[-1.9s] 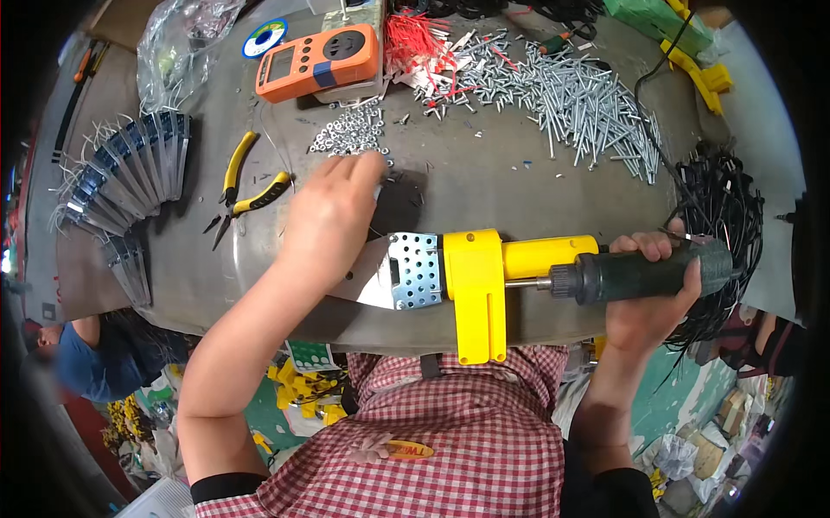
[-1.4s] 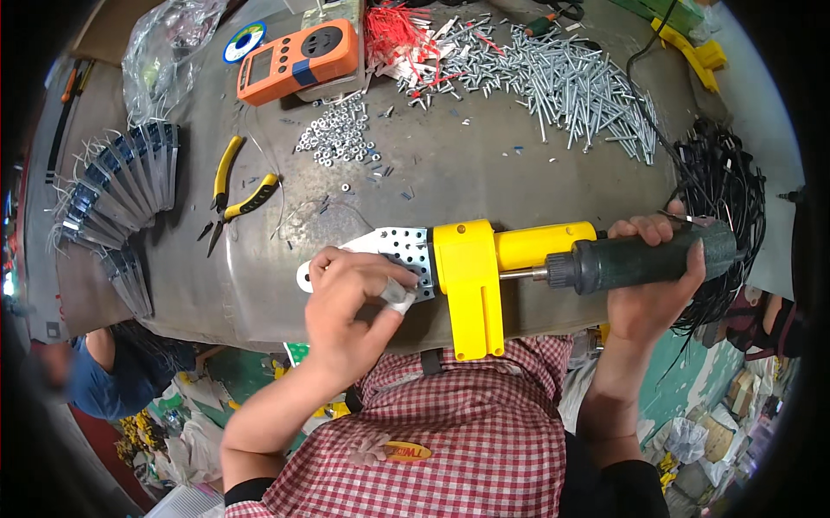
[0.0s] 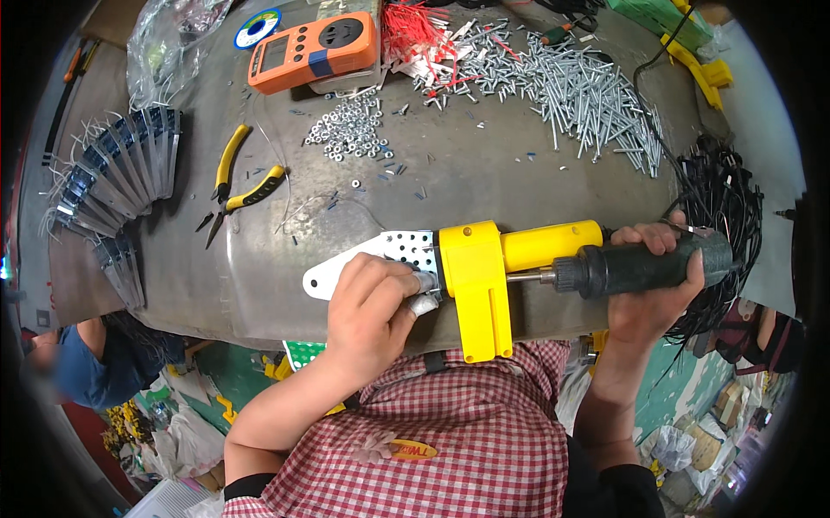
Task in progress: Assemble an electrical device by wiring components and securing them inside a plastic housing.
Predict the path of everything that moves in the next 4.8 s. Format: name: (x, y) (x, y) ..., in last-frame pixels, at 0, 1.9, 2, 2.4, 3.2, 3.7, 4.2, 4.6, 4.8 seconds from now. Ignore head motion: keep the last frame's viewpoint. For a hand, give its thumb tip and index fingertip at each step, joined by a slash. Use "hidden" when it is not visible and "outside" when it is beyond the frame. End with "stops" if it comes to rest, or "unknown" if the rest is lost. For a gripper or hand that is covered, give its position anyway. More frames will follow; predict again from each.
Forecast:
assembled yellow pipe welder with cord: (472, 263) (453, 262) (450, 258) (237, 235) (214, 243) (214, 243) (214, 243) (214, 243) (228, 238)
dark green electric screwdriver: (638, 267) (688, 120) stops
left hand: (406, 302)/(417, 284) (391, 299)/(388, 278) (386, 296)/(382, 274) (222, 285)/(223, 272) (334, 363)/(331, 347) (337, 372)/(338, 359) (330, 369)/(329, 356) (279, 360)/(264, 348) (265, 324)/(244, 317)
right hand: (699, 257)/(680, 212) (708, 176)/(710, 172) (693, 177)/(694, 172) (491, 119)/(490, 109) (346, 7)/(352, 2) (348, 315)/(335, 304) (335, 361)/(322, 354) (259, 244)/(251, 235) (233, 182)/(228, 179)

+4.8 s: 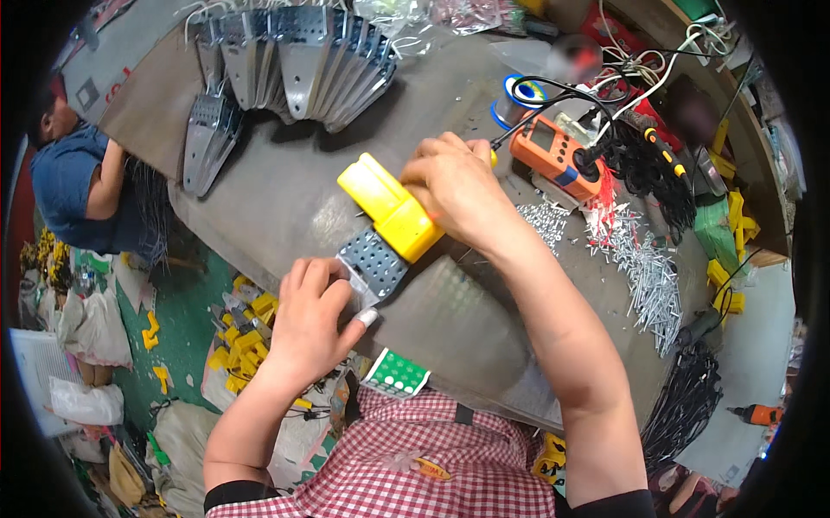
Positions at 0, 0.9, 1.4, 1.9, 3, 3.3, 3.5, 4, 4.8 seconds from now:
assembled yellow pipe welder with cord: (406, 225) (242, 357) hidden hidden hidden hidden hidden hidden hidden
perforated metal heating plate: hidden hidden hidden (325, 196) (531, 353) (526, 355) (521, 353) (597, 337) (563, 360)
black ring gasket: hidden hidden hidden (576, 361) (533, 365) (521, 360) (514, 360) (584, 350) hidden
yellow plastic housing half: (728, 301) (728, 301) (728, 301) (728, 301) (728, 301) (728, 301) (736, 301) (713, 282) (527, 269)
left hand: (356, 316)/(346, 298) (192, 358)/(191, 349) (232, 315)/(216, 300) (294, 249)/(285, 226) (502, 373)/(532, 325) (510, 371)/(543, 335) (508, 385)/(533, 347) (564, 413)/(609, 321) (538, 298)/(525, 250)
right hand: (431, 181)/(424, 173) (647, 187)/(651, 179) (593, 293)/(593, 279) (565, 383)/(579, 370) (517, 383)/(562, 324) (598, 334)/(617, 286) (728, 291)/(735, 285) (724, 316)/(735, 305) (628, 313)/(633, 300)

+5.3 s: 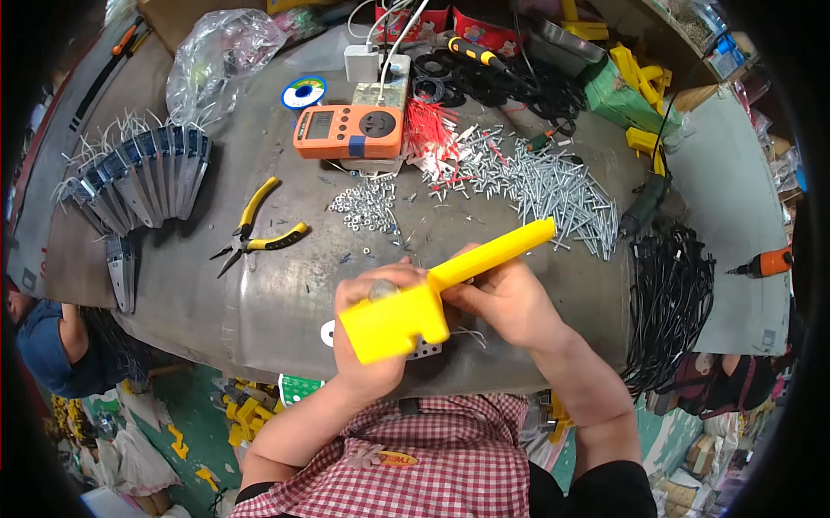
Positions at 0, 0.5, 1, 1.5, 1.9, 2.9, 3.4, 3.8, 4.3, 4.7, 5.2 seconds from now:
dark green electric screwdriver: (645, 205) (645, 205) (645, 205) (645, 205) (646, 198) (605, 283) (588, 305) stops
perforated metal heating plate: (379, 347) (379, 347) (379, 347) (388, 329) (380, 331) (387, 345) (380, 342) (381, 340) (392, 350) (393, 349) (383, 344)
yellow plastic housing half: (412, 311) (413, 269) (471, 283) (468, 309) (453, 315) (459, 331) (455, 332) (458, 331) (458, 331) (455, 332) (463, 333)
long silver screws: (498, 251) (457, 290) (424, 276) hidden hidden hidden hidden hidden hidden hidden hidden
left hand: (414, 313)/(401, 269) (424, 301)/(401, 251) (454, 357)/(431, 267) (441, 352)/(439, 290) (429, 355)/(424, 294) (433, 369)/(433, 309) (432, 371)/(434, 305) (353, 262)/(366, 248) (406, 334)/(399, 325) (404, 337)/(399, 324) (409, 342)/(422, 322)
right hand: (448, 292)/(442, 274) (462, 291)/(444, 251) (531, 314)/(512, 267) (510, 333)/(494, 301) (631, 199)/(660, 196) (640, 268)/(625, 243) (640, 294)/(625, 266) (635, 297)/(621, 264) (633, 295)/(613, 265) (639, 305)/(623, 275) (644, 299)/(629, 272)

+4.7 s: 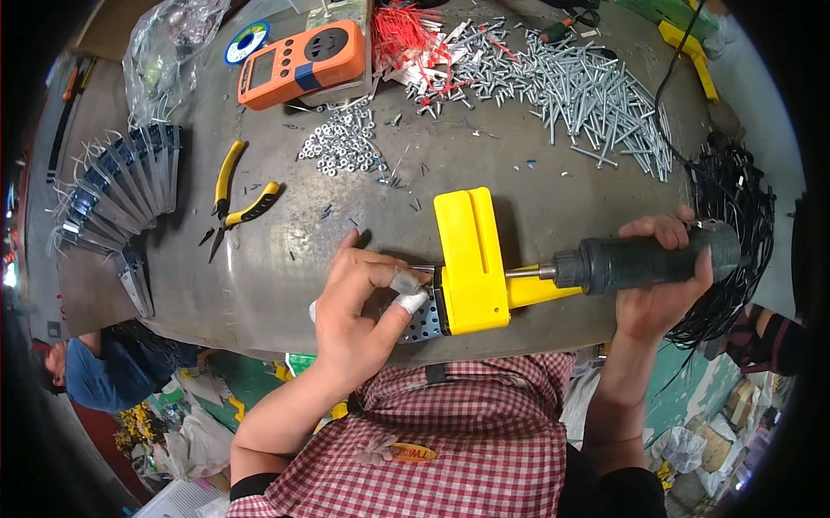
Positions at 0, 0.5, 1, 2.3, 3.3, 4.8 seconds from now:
dark green electric screwdriver: (641, 260) (643, 256) (660, 269) (656, 294) (651, 289) hidden
perforated metal heating plate: (399, 312) (388, 307) (389, 307) (413, 280) (404, 287) (397, 276)
black ring gasket: (440, 300) (452, 300) hidden (470, 274) (463, 283) (456, 280)
yellow plastic housing half: (475, 285) (486, 285) (482, 296) (504, 267) (497, 268) (490, 268)
left hand: (410, 298)/(400, 284) (420, 302)/(427, 281) (421, 304)/(420, 283) (449, 292)/(447, 228) (375, 220)/(383, 203) (432, 319)/(436, 301)
right hand: (707, 252)/(687, 207) (714, 246)/(695, 204) (727, 257)/(710, 209) (719, 287)/(704, 242) (715, 279)/(698, 233) unknown

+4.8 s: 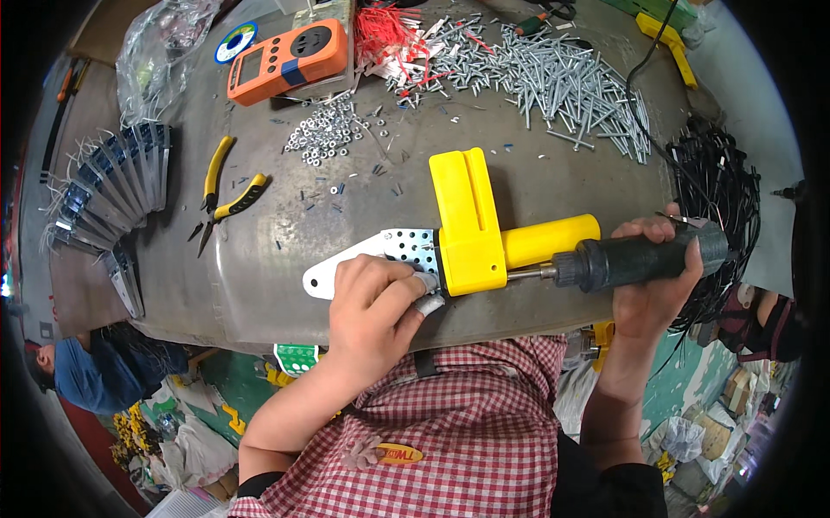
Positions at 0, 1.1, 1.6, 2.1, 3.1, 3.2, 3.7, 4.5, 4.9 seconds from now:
dark green electric screwdriver: hidden (640, 257) (640, 261) (624, 260) (629, 257) (632, 259) (626, 262) (621, 257) (629, 260)
yellow-handled pliers: (213, 211) (213, 211) (213, 211) (213, 211) (228, 189) (205, 191) (322, 308) (344, 340) (182, 212)
black ring gasket: (438, 262) (434, 262) hidden hidden (422, 285) stops
yellow plastic housing half: (472, 249) (467, 246) (474, 246) (454, 247) (446, 262) stops
left hand: (417, 305)/(420, 284) (414, 297)/(415, 282) (426, 302)/(428, 286) (401, 305)/(407, 285) (239, 207)/(226, 184) (221, 204)/(204, 195) (398, 349)/(319, 243) (420, 371)/(379, 315) (213, 238)/(186, 190)

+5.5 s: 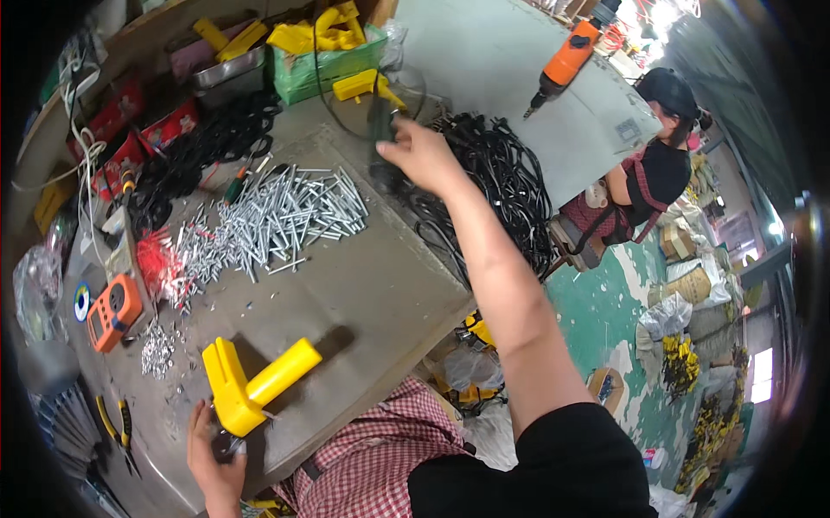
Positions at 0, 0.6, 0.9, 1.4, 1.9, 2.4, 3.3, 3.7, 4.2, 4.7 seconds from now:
yellow plastic housing half: (240, 399) (264, 405) (235, 427) stops
black power cord: hidden (554, 156) (500, 243) (353, 243) (335, 265) (332, 293) (329, 300) (352, 288) (370, 293) (369, 298)
white insulating sleeve: hidden hidden hidden hidden (188, 334) (229, 379) (235, 386) (235, 331) (261, 354) (260, 363)
white insulating sleeve: hidden hidden hidden hidden hidden hidden hidden hidden (183, 334) (216, 359)
left hand: (234, 446)/(206, 414) (242, 431)/(230, 407) (423, 415)/(416, 335) (166, 308)/(165, 282) (188, 354)/(177, 330) (222, 393)/(210, 380) (241, 398)/(225, 389) (208, 349)/(202, 337) (189, 345)/(178, 333) (207, 354)/(204, 344)
right hand: (385, 144)/(400, 124) (543, 166)/(552, 165) (534, 113)/(497, 123) (256, 311)/(254, 313) (261, 364)/(255, 360) (241, 358)/(243, 353) (257, 389)/(232, 361) (259, 333)/(245, 331) (252, 336)/(253, 330) (252, 342)/(256, 335)

